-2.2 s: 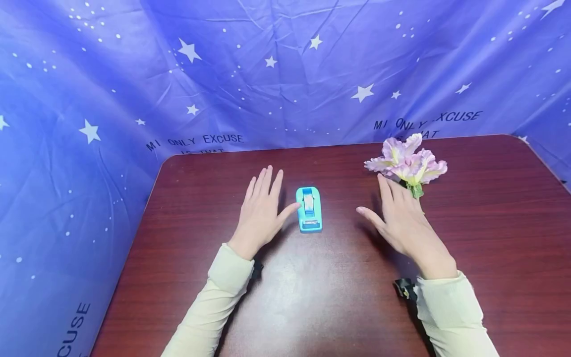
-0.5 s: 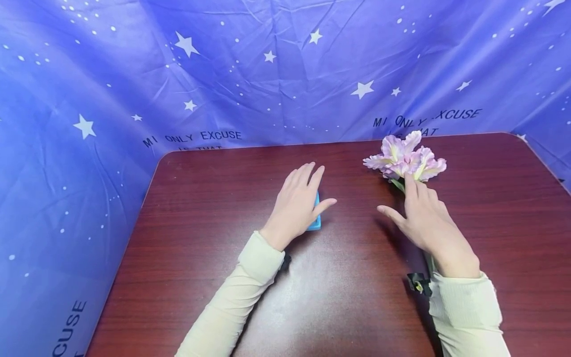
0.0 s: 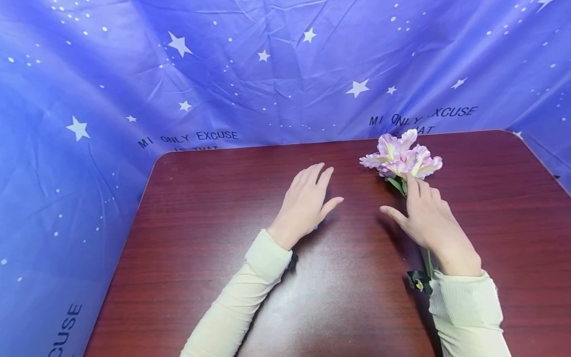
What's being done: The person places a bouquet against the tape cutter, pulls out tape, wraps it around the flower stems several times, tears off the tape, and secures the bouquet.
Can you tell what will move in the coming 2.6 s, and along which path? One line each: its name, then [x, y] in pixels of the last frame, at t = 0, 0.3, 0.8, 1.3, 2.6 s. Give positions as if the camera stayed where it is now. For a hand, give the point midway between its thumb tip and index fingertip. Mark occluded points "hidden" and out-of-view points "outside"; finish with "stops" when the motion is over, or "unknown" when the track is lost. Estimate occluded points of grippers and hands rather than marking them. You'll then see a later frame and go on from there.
left hand: [344, 183] [350, 183] [362, 185] [382, 189] [410, 195]
right hand: [402, 189] [406, 191] [412, 193] [416, 195] [424, 212]

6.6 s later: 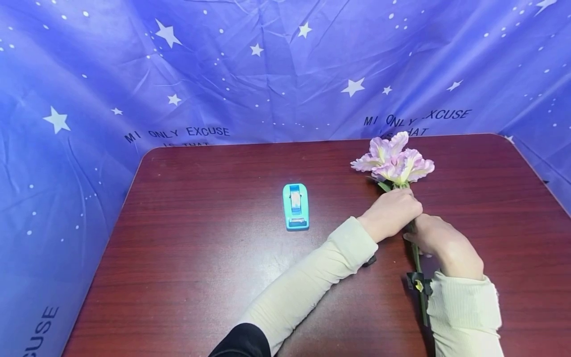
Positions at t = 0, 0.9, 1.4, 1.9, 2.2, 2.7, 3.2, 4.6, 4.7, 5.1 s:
bouquet of pink-purple flowers: [398, 177] [397, 176] [397, 174] [397, 173] [395, 170] [392, 167] [387, 165] [373, 162] [371, 162] [366, 162]
left hand: [415, 216] [419, 216] [419, 214] [420, 213] [419, 212] [417, 212] [415, 215] [406, 208] stops

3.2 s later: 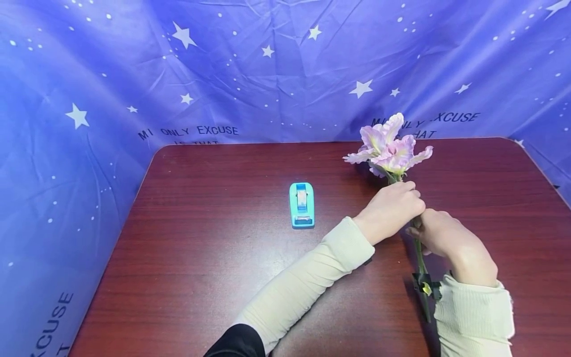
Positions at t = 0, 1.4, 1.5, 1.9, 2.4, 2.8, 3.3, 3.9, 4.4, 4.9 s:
bouquet of pink-purple flowers: [393, 166] [379, 163] [377, 163] [372, 163] [368, 162] [365, 162] [365, 161] [359, 162] [350, 160] [342, 160]
left hand: [421, 216] [412, 208] [411, 208] [409, 209] [406, 206] [404, 205] [404, 205] [399, 204] [390, 201] [384, 198]
right hand: [423, 234] [414, 233] [414, 233] [410, 231] [408, 228] [404, 227] [405, 226] [401, 223] [395, 220] [390, 217]

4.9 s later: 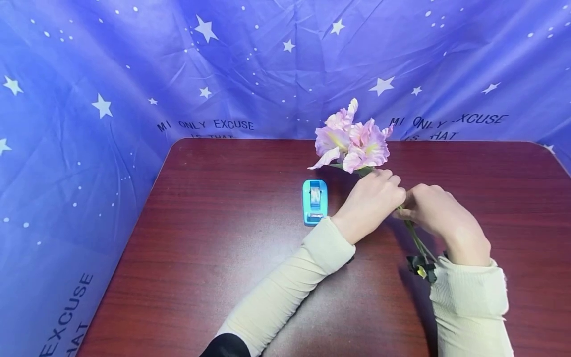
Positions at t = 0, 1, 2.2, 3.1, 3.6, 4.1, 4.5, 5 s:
bouquet of pink-purple flowers: [359, 159] [346, 159] [329, 159] [311, 164] [294, 170] [285, 176] [279, 180] [270, 187]
left hand: [402, 199] [392, 194] [380, 188] [363, 188] [352, 189] [334, 187] [329, 187] [316, 193]
right hand: [407, 219] [400, 214] [386, 209] [374, 205] [370, 203] [367, 203] [363, 203] [357, 205]

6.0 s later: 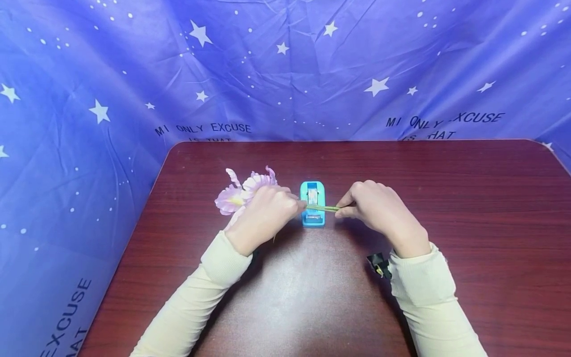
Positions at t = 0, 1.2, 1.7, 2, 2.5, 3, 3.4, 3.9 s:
bouquet of pink-purple flowers: [256, 200] [255, 214] stops
left hand: [295, 207] [302, 224] stops
right hand: [344, 216] [343, 230] stops

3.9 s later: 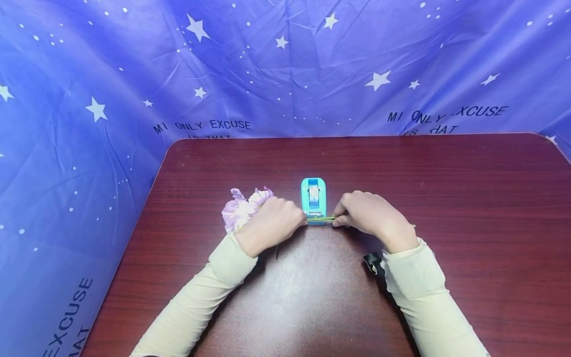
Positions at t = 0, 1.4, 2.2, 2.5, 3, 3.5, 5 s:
right hand: [343, 228] [334, 215] [325, 214] [323, 213] [322, 213] [321, 212] [322, 208]

